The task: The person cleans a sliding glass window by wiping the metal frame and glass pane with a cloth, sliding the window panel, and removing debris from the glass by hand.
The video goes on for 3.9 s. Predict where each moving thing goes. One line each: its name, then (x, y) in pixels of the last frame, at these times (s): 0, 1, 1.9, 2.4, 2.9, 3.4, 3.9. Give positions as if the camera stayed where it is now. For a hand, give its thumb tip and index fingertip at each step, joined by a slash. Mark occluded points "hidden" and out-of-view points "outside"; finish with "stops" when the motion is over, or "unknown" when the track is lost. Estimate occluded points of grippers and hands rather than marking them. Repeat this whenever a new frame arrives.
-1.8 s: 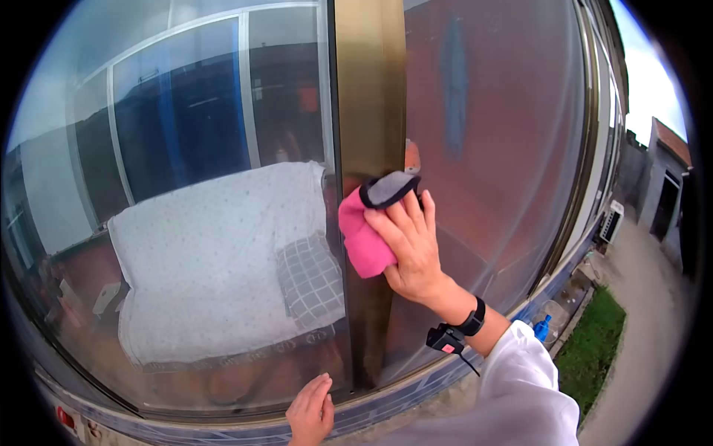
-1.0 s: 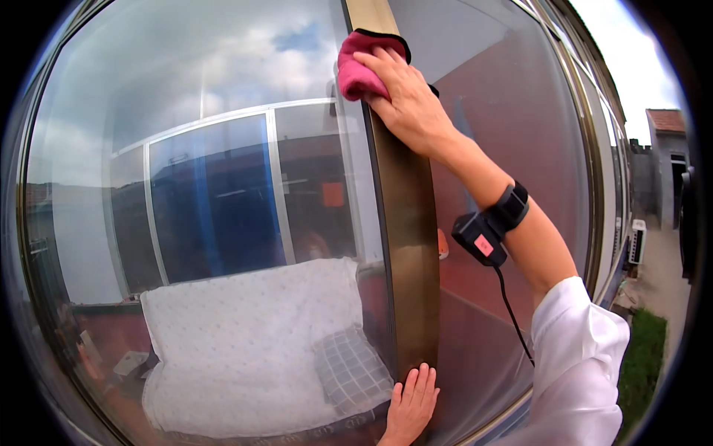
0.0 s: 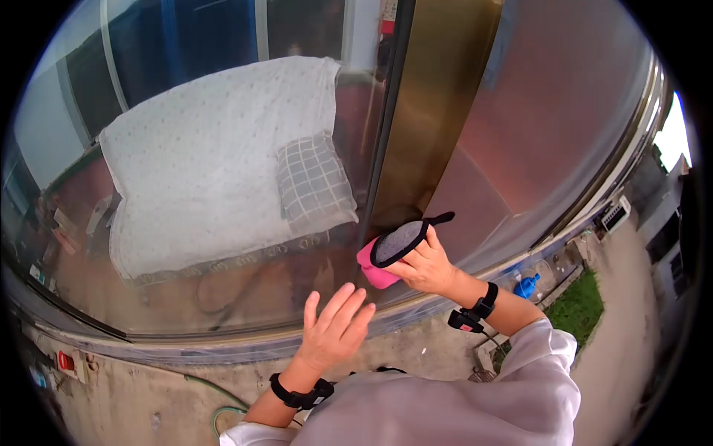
pink cleaning cloth with black trim: (390, 252) (452, 275) (435, 159) (434, 201) (373, 287) (373, 287) (376, 281)
left hand: (359, 315)/(369, 309) (446, 318)/(449, 304) (442, 186)/(449, 132) (434, 202)/(435, 175) (389, 287)/(359, 281) (385, 287)/(359, 282) (387, 283)/(367, 277)
right hand: (399, 263)/(379, 259) (454, 286)/(459, 255) (459, 296)/(451, 285) (472, 307)/(467, 296) (464, 317)/(460, 308) (438, 326)/(431, 320) (429, 331)/(422, 326)

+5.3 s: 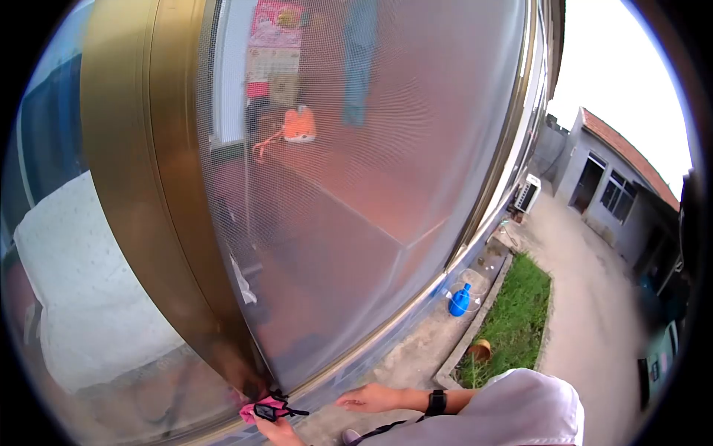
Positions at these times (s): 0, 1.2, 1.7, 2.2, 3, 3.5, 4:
pink cleaning cloth with black trim: (267, 409) (259, 410) (198, 430) (249, 406) (202, 417) hidden (97, 337)
left hand: (250, 407)/(255, 400) (243, 413)/(246, 411) (208, 422)/(184, 427) (264, 406)/(229, 404) (218, 407)/(183, 409) unknown
right hand: (347, 408)/(337, 403) (331, 414)/(322, 409) (334, 411)/(327, 409) (329, 413)/(322, 411) (326, 414)/(319, 413) (306, 416)/(298, 413) (288, 400)/(278, 402)

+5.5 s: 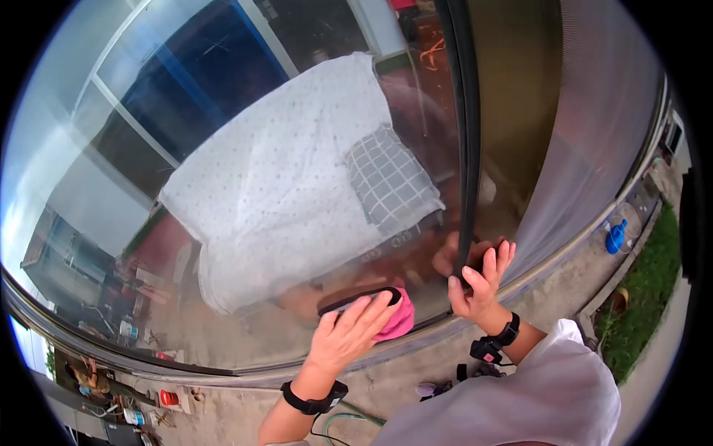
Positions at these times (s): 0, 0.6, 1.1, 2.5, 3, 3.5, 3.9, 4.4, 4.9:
pink cleaning cloth with black trim: (381, 313) hidden (331, 324) (20, 250) (237, 351) (27, 266) (97, 325) (55, 306) (83, 324)
right hand: (454, 277)/(456, 271) (466, 278)/(455, 278) (464, 265)/(449, 258) outside outside outside outside outside outside

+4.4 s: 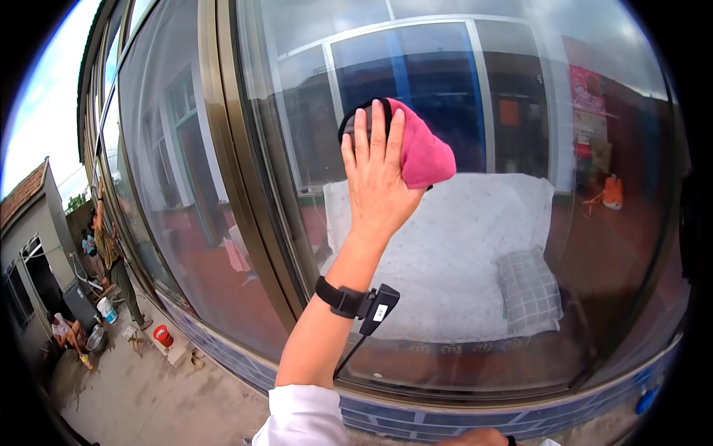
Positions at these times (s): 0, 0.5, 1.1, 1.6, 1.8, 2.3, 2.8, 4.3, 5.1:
pink cleaning cloth with black trim: (401, 143) (403, 199) (441, 283) (298, 51) (293, 193) (320, 272) (325, 278) hidden hidden
left hand: (427, 167)/(400, 110) (411, 220)/(409, 169) (437, 292)/(459, 267) (323, 53)/(298, 41) (313, 196)/(278, 173) (337, 276)/(303, 253) (338, 276)/(310, 248) unknown
right hand: outside outside (477, 395)/(461, 398) (477, 393)/(467, 392) (485, 401)/(476, 401) (469, 403)/(459, 404) (451, 388)/(443, 390) unknown

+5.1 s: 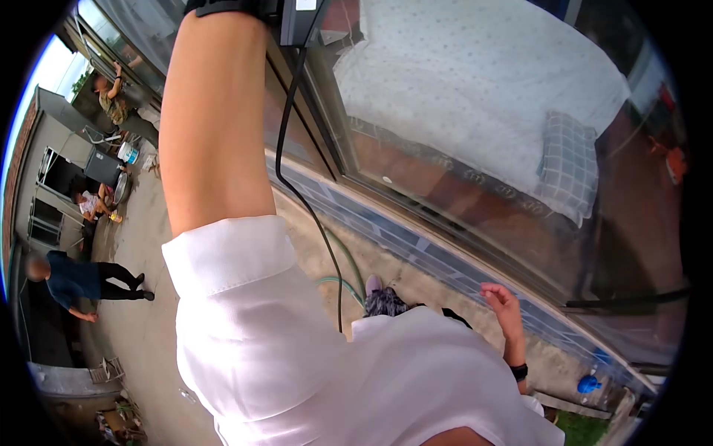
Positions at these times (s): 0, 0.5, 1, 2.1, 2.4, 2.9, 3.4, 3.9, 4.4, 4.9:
pink cleaning cloth with black trim: hidden (364, 160) (351, 36) (446, 7) (459, 140) (406, 128) (364, 171) (415, 206) (512, 290) (520, 317)

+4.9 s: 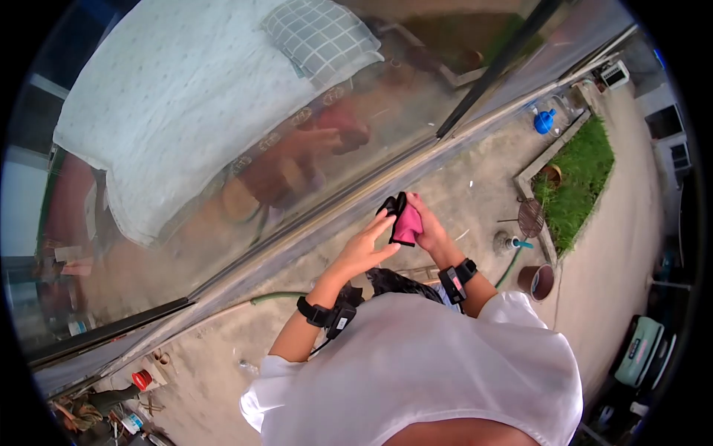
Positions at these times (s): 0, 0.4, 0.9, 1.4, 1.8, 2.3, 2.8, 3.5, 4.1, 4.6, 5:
pink cleaning cloth with black trim: (403, 220) (407, 155) (411, 147) (415, 78) (253, 221) (130, 242) (180, 219) (200, 240) (195, 298) (219, 286) (331, 213)
left hand: (395, 246)/(390, 216) (277, 290)/(273, 279) (251, 313)/(250, 305) (177, 348)/(166, 346) (123, 358)/(107, 364) (93, 332)/(75, 345) unknown
right hand: (414, 191)/(405, 194) (414, 145)/(425, 144) (424, 128)/(432, 127) (402, 70)/(427, 42) (246, 232)/(227, 232) (145, 239)/(126, 228) (183, 216)/(174, 212) (200, 240)/(189, 233) (191, 299)/(204, 284) (217, 278)/(230, 271) (332, 203)/(350, 199)

